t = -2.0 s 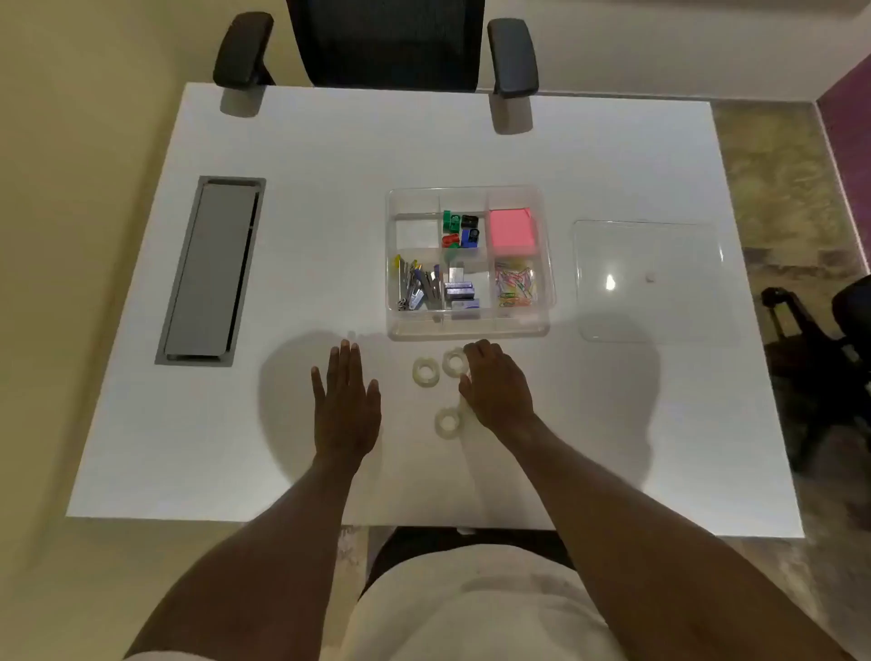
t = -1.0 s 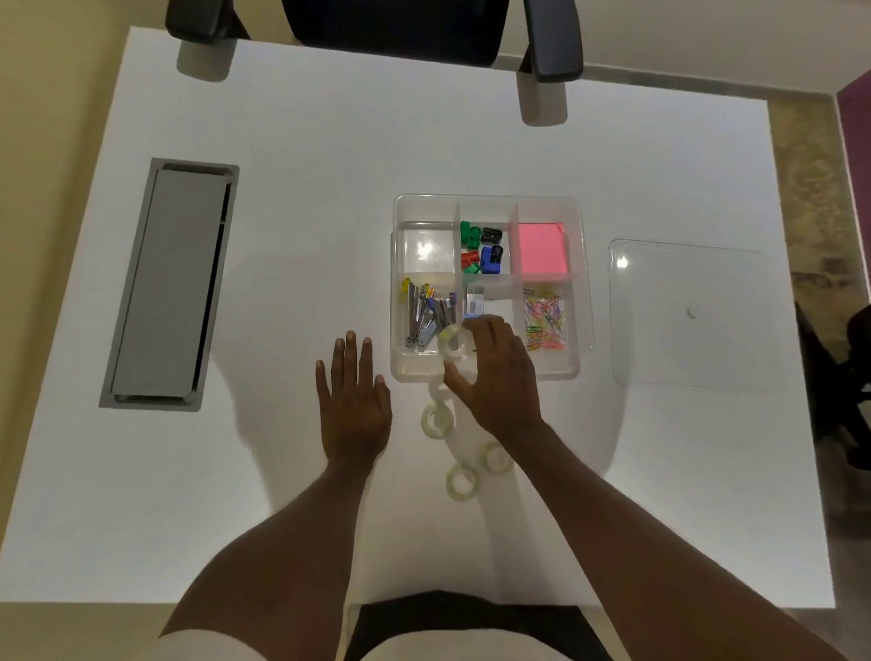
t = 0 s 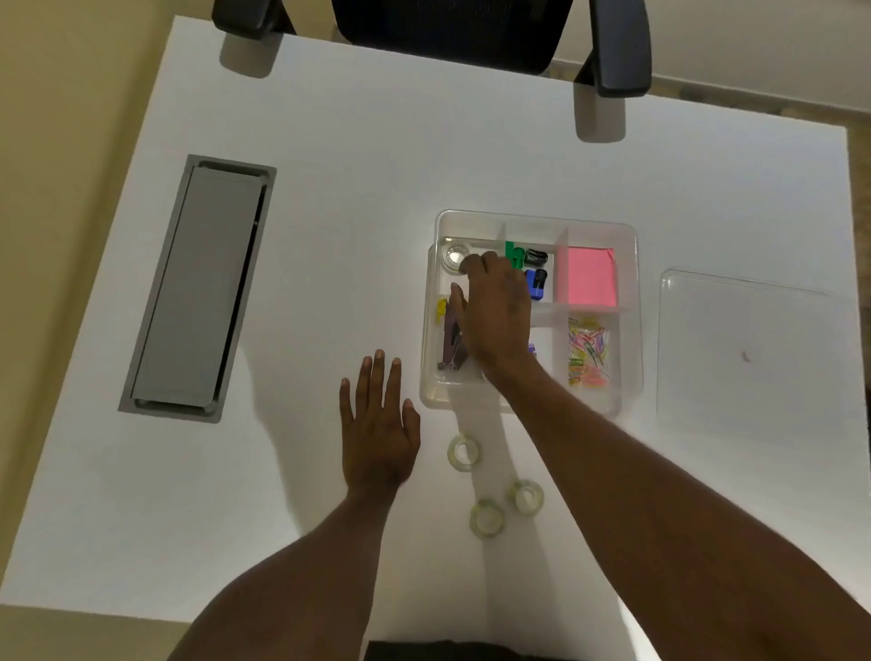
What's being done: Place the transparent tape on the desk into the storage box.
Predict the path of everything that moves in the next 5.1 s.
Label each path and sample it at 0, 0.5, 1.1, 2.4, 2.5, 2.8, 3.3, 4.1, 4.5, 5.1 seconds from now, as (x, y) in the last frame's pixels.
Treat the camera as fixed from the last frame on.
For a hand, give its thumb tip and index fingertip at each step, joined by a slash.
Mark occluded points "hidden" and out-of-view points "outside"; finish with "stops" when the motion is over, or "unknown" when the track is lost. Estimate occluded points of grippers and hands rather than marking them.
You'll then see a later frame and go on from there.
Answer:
roll of transparent tape: (464, 452) (464, 452) (463, 430) (476, 254) stops
roll of transparent tape: (527, 497) (527, 497) (527, 497) (527, 497) (527, 497) (526, 497) (526, 497) (479, 267) (453, 275) (455, 278)
right hand: (457, 287)/(465, 272) (456, 444)/(479, 418) (446, 447)/(473, 405) (487, 304)/(489, 292) (487, 338)/(493, 326) (502, 460)/(511, 440) (514, 515)/(530, 475) (475, 294)/(481, 253) (451, 283)/(461, 244) (462, 300)/(466, 284)

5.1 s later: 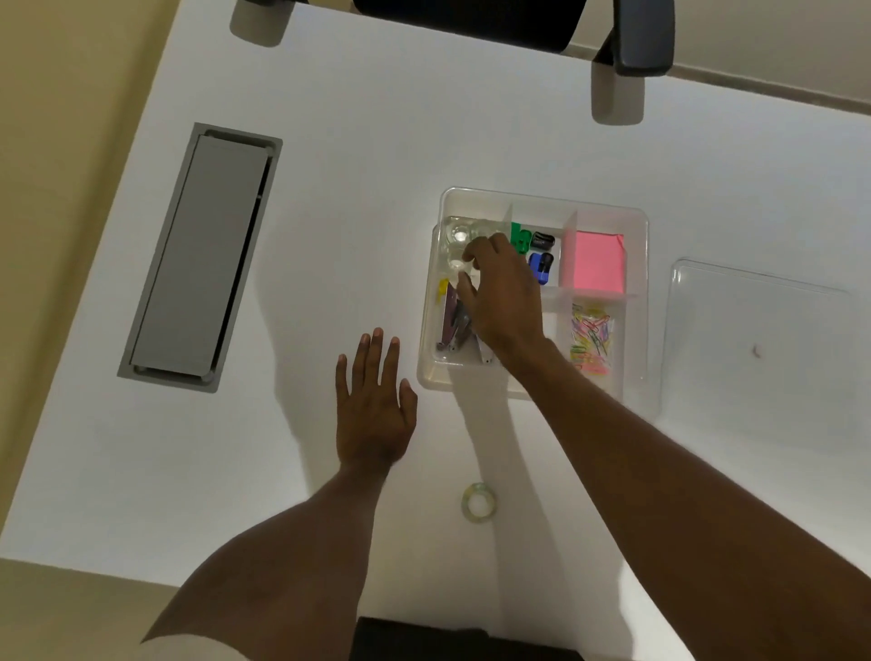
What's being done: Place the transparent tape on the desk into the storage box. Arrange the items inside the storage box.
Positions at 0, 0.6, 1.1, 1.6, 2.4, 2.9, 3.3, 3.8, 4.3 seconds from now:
roll of transparent tape: (479, 503) (484, 489) (489, 475) (502, 279) (476, 255) (484, 258) stops
left hand: (402, 380)/(389, 339) (401, 381)/(388, 339) (401, 381)/(389, 340) (401, 380)/(389, 338) (401, 381)/(389, 338) (401, 382)/(389, 339) (402, 381)/(389, 340) (399, 383)/(390, 341) (445, 243)/(448, 222)
right hand: (464, 279)/(468, 262) (459, 502)/(482, 460) (470, 494)/(492, 455) (487, 299)/(505, 259) (474, 258)/(494, 230) (496, 281)/(503, 259) (505, 260)/(501, 240) (506, 260)/(499, 239) (505, 266)/(497, 247)

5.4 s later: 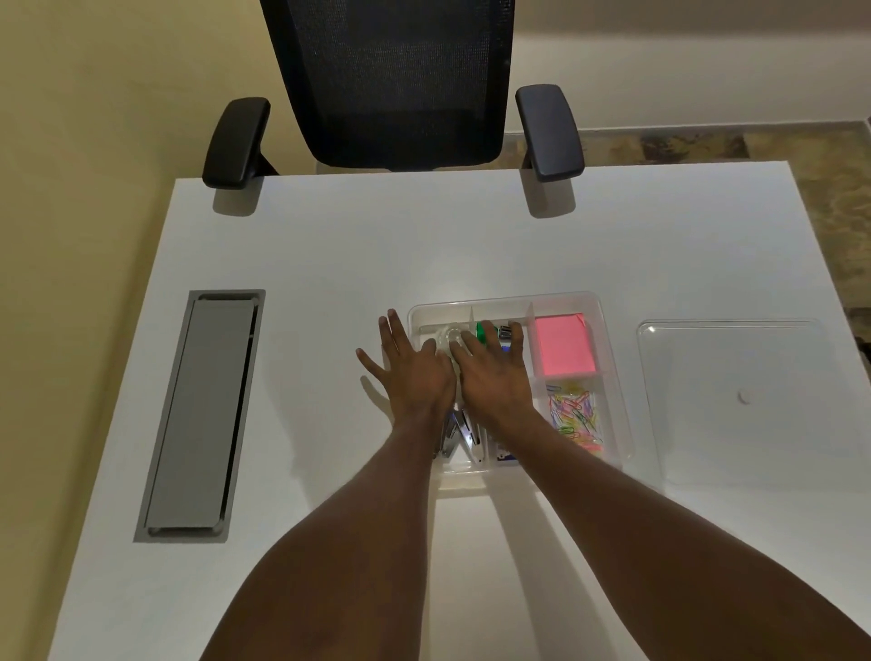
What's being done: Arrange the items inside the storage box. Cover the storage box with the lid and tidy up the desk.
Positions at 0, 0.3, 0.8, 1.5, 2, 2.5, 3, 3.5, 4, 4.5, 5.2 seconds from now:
roll of transparent tape: hidden hidden (439, 361) (450, 364) (455, 365) (457, 366) (461, 360) stops
left hand: (437, 347)/(438, 347) (443, 344)/(441, 340) (422, 361)/(423, 362) (432, 370)/(433, 370) (441, 367)/(439, 369) (446, 361)/(438, 357) (450, 356)/(442, 343) (431, 374)/(421, 343) (453, 416)/(441, 379) (563, 475)/(563, 432) (691, 446)/(677, 409)
right hand: (450, 370)/(455, 338) (449, 377)/(456, 343) (476, 384)/(466, 375) (471, 394)/(467, 378) (458, 395)/(458, 371) (468, 400)/(461, 364) (475, 406)/(467, 369) (532, 408)/(534, 368) (572, 462)/(577, 430) (719, 505)/(714, 475) (815, 445)/(818, 424)

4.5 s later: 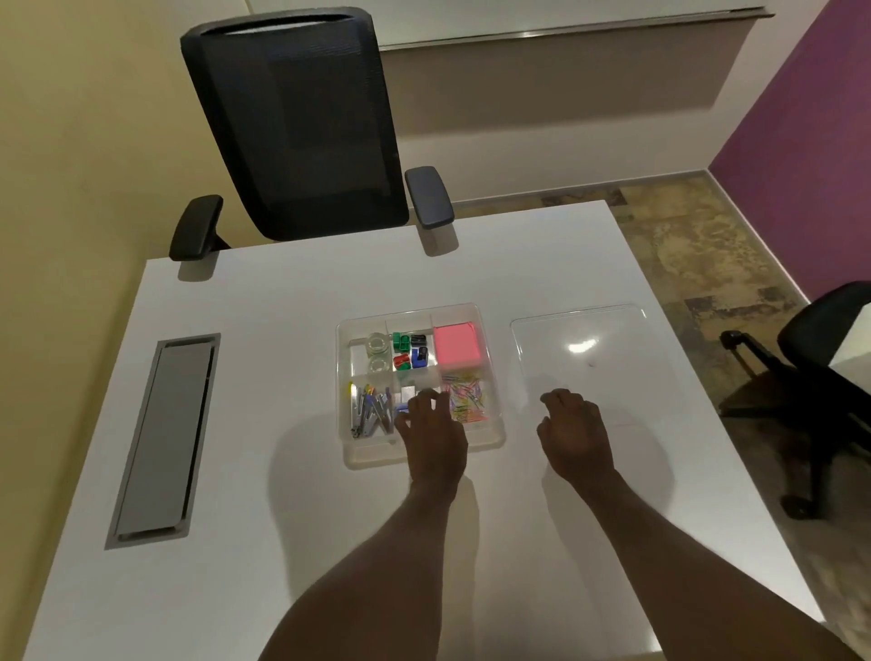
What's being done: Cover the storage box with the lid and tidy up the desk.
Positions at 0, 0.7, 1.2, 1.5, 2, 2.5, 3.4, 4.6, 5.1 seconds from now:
clear plastic lid: (591, 367) (591, 367) (593, 364) (593, 364) (590, 355) (556, 318) (420, 344) (415, 371) (417, 385)
left hand: (444, 421)/(444, 393) (541, 393)/(532, 370) (538, 379)/(521, 374) (541, 381)/(520, 370) (525, 358)/(509, 345) (469, 328)/(472, 328) (323, 356)/(322, 338) (339, 374)/(335, 376) (345, 395)/(340, 399)
right hand: (557, 426)/(553, 407) (631, 382)/(634, 368) (642, 360)/(663, 348) (643, 355)/(664, 347) (667, 340)/(669, 334) (652, 305)/(639, 303) (513, 298)/(518, 305) (483, 347)/(490, 346) (487, 357)/(494, 356)

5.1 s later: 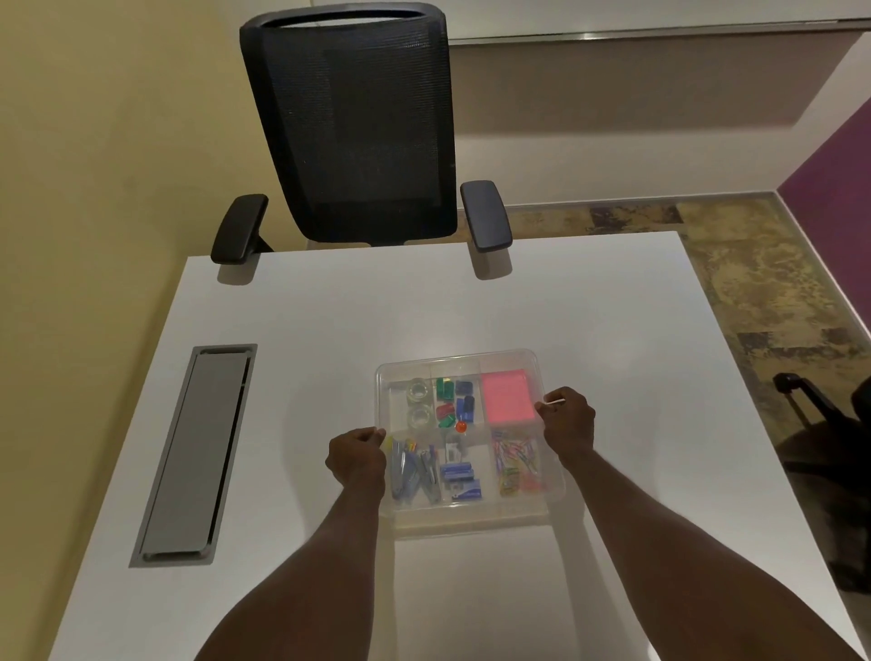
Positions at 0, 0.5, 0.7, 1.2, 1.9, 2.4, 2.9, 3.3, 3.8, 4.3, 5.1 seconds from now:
clear plastic lid: (461, 428) (466, 455) stops
left hand: (385, 434)/(379, 436) (386, 457)/(381, 458) (385, 457)/(382, 458) (417, 406)/(388, 378) (432, 424)/(391, 379) (442, 420)/(406, 371) (506, 455)/(489, 377) (506, 458)/(490, 377) (504, 449)/(487, 388) (507, 473)/(480, 433) (417, 469)/(401, 432)
right hand: (541, 408)/(549, 407) (550, 436)/(557, 436) (550, 436)/(556, 436) (506, 409)/(527, 376) (498, 416)/(520, 375) (497, 420)/(518, 372) (497, 417)/(520, 370) (524, 460)/(537, 426) (521, 463)/(535, 425) (513, 471)/(534, 429) (523, 462)/(536, 426)

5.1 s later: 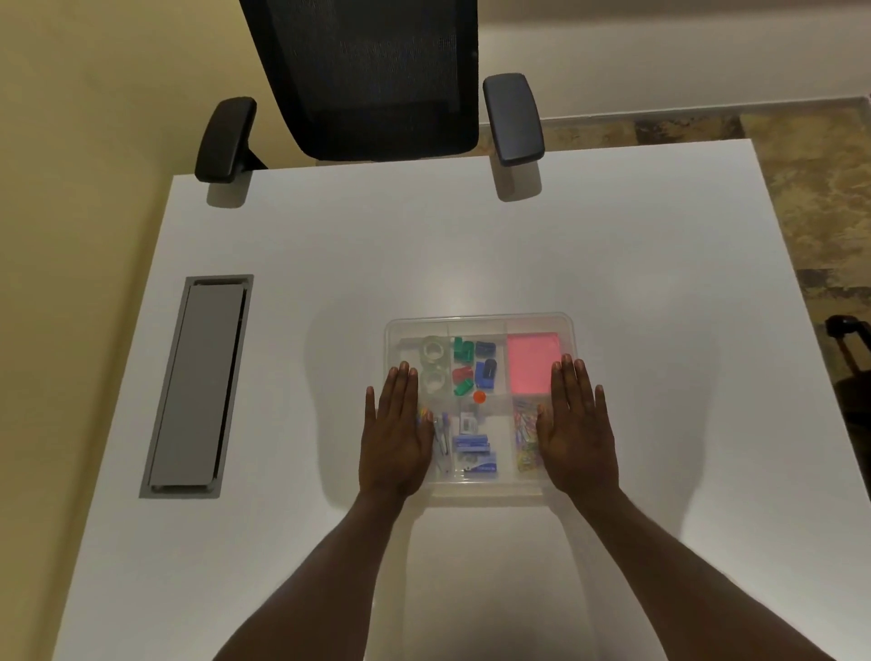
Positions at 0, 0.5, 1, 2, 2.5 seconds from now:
clear plastic lid: (479, 398) (479, 400) (479, 401) (476, 323) (477, 321)
left hand: (425, 413)/(409, 374) (454, 430)/(434, 379) (470, 479)/(462, 422) (460, 392)/(457, 338) (470, 394)/(457, 342)
right hand: (543, 409)/(561, 371) (494, 438)/(513, 387) (492, 514)/(494, 464) (478, 396)/(482, 356) (481, 400)/(483, 357)

